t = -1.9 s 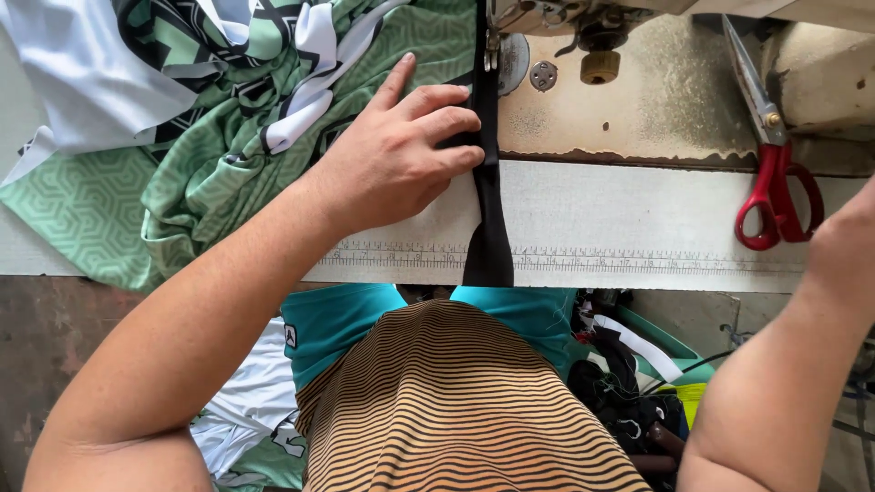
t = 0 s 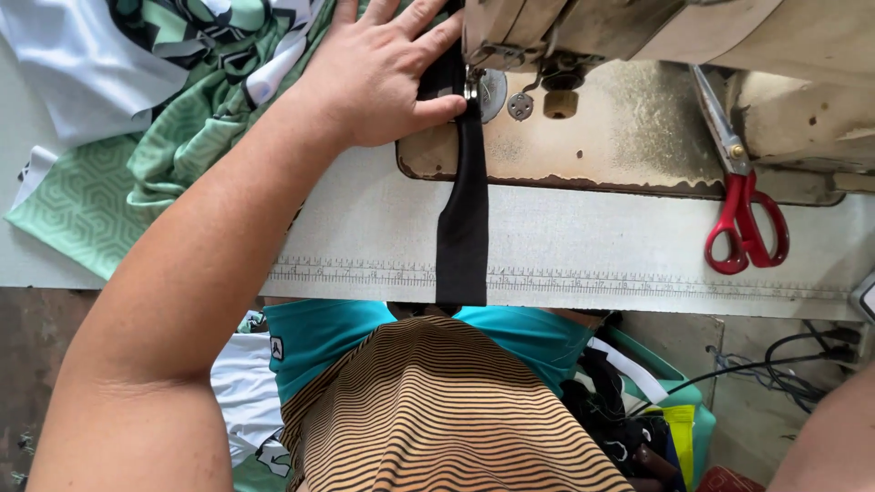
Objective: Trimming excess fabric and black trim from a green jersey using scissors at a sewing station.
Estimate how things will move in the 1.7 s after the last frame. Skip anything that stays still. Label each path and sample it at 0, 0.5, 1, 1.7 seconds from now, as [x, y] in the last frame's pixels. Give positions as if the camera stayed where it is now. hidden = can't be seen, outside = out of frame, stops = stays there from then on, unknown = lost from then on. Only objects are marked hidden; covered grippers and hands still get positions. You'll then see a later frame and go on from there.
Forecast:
green patterned jersey with black trim: [185, 102] [198, 101] [212, 99] [152, 150]
red-handled scissors: [738, 174] [738, 174] [738, 174] [567, 271]

